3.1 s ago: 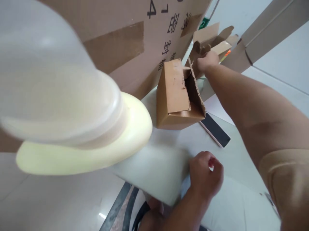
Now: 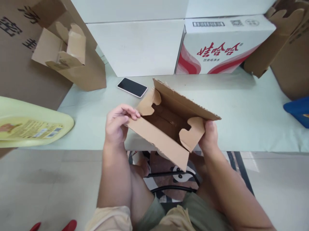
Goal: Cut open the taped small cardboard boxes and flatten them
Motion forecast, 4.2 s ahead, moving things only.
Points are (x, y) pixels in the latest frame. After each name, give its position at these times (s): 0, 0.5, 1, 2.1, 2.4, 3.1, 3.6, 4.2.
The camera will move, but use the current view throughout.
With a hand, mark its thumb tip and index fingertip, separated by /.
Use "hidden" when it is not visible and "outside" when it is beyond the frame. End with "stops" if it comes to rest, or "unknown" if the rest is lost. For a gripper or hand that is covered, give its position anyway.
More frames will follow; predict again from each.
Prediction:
small brown cardboard box with clear tape: (170, 123) (151, 129) (155, 111) (168, 106) (172, 106) (171, 123) (170, 125) (169, 112)
left hand: (130, 116)/(132, 114) (133, 130)/(125, 124) unknown
right hand: (210, 120)/(193, 115) (193, 133)/(189, 115) (179, 128)/(184, 112) (202, 116)/(196, 124) (202, 118)/(201, 109) (222, 122)/(219, 130) (212, 129)/(221, 112) (235, 144)/(198, 122)

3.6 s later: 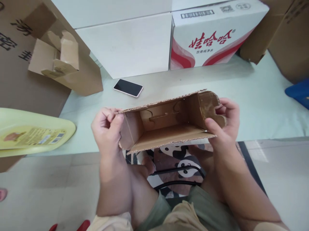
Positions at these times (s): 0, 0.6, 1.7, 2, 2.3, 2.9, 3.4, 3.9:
small brown cardboard box with clear tape: (167, 121) (165, 108) (154, 97) (151, 94) (144, 115) (147, 113) (147, 112) (144, 111)
white utility knife: (205, 129) (205, 129) (205, 129) (205, 129) (205, 129) (191, 104) (184, 107) (180, 110)
left hand: (126, 113)/(112, 125) (112, 119)/(139, 104) unknown
right hand: (206, 120)/(214, 102) (227, 133)/(192, 115) (190, 117)/(179, 106) (189, 136)/(182, 109) (192, 131)/(181, 126) (189, 113)/(189, 110) (191, 117)/(183, 110) (189, 121)/(181, 112)

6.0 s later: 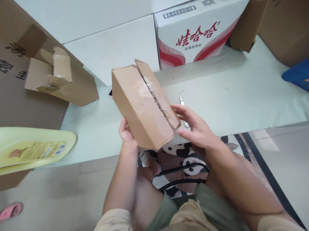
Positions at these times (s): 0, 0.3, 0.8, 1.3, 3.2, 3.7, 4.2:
small brown cardboard box with clear tape: (144, 105) (148, 104) (152, 91) (138, 112) (172, 98) (171, 104) (158, 121)
left hand: (123, 117)/(135, 113) (130, 118)/(129, 112) (127, 119)/(114, 106) unknown
right hand: (173, 128)/(171, 107) (176, 123)/(174, 109) (193, 115)/(189, 101) (170, 130)/(159, 128) (185, 114)/(185, 108) (201, 103)/(196, 101) (195, 111)/(188, 106)

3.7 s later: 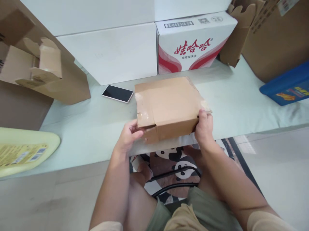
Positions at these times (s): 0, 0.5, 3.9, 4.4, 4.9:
small brown cardboard box with clear tape: (170, 108) (156, 125) hidden hidden hidden
left hand: (141, 130)/(145, 127) (127, 115)/(126, 118) unknown
right hand: (198, 108)/(192, 107) (193, 115)/(185, 111) unknown

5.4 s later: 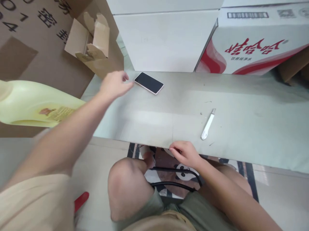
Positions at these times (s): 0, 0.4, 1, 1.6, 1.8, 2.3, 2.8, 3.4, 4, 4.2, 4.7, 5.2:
narrow brown cardboard box with tabbed flaps: (97, 48) (97, 48) (97, 48) (97, 48) (97, 48) (97, 48) (97, 48) (97, 48) (97, 48) (103, 52) (124, 91) (150, 105)
smartphone with black screen and pale pink case: (149, 83) (152, 84) (155, 89) (161, 91) (163, 95) (167, 95) (170, 88) (172, 87) (174, 89) stops
left hand: (126, 81)/(123, 78) (159, 77)/(144, 72) (151, 102)/(144, 85) (153, 103)/(152, 86) (152, 105)/(156, 87) (160, 104)/(161, 87) (161, 96)/(163, 80) (164, 97)/(167, 81) (102, 67)/(93, 57) (106, 67)/(89, 46) (125, 97)/(127, 94) unknown
right hand: (172, 149)/(172, 155) (169, 148)/(170, 153) (168, 148)/(169, 153) (167, 148)/(168, 151) (166, 147)/(168, 151) (166, 147)/(168, 151) (165, 147)/(168, 150) (165, 146)/(168, 150) (165, 146)/(167, 150) (165, 146)/(167, 150) (169, 145)/(169, 149) (189, 145)/(197, 134)

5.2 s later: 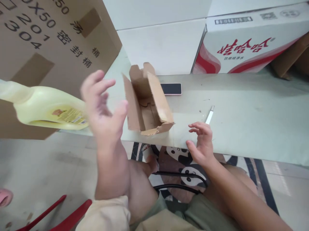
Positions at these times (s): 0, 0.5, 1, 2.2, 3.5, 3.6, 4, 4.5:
narrow brown cardboard box with tabbed flaps: (149, 103) (152, 109) (165, 107) (174, 124) (153, 94) (153, 95) hidden hidden
white utility knife: (210, 116) (210, 116) (210, 116) (210, 116) (210, 116) (210, 116) (208, 119) (195, 115)
right hand: (187, 140)/(194, 127) (170, 140)/(164, 136) (194, 136)/(180, 131) (194, 134)/(232, 110) (184, 137)/(186, 109) (184, 140)/(181, 116) (203, 122)/(207, 116) (204, 123)/(194, 116)

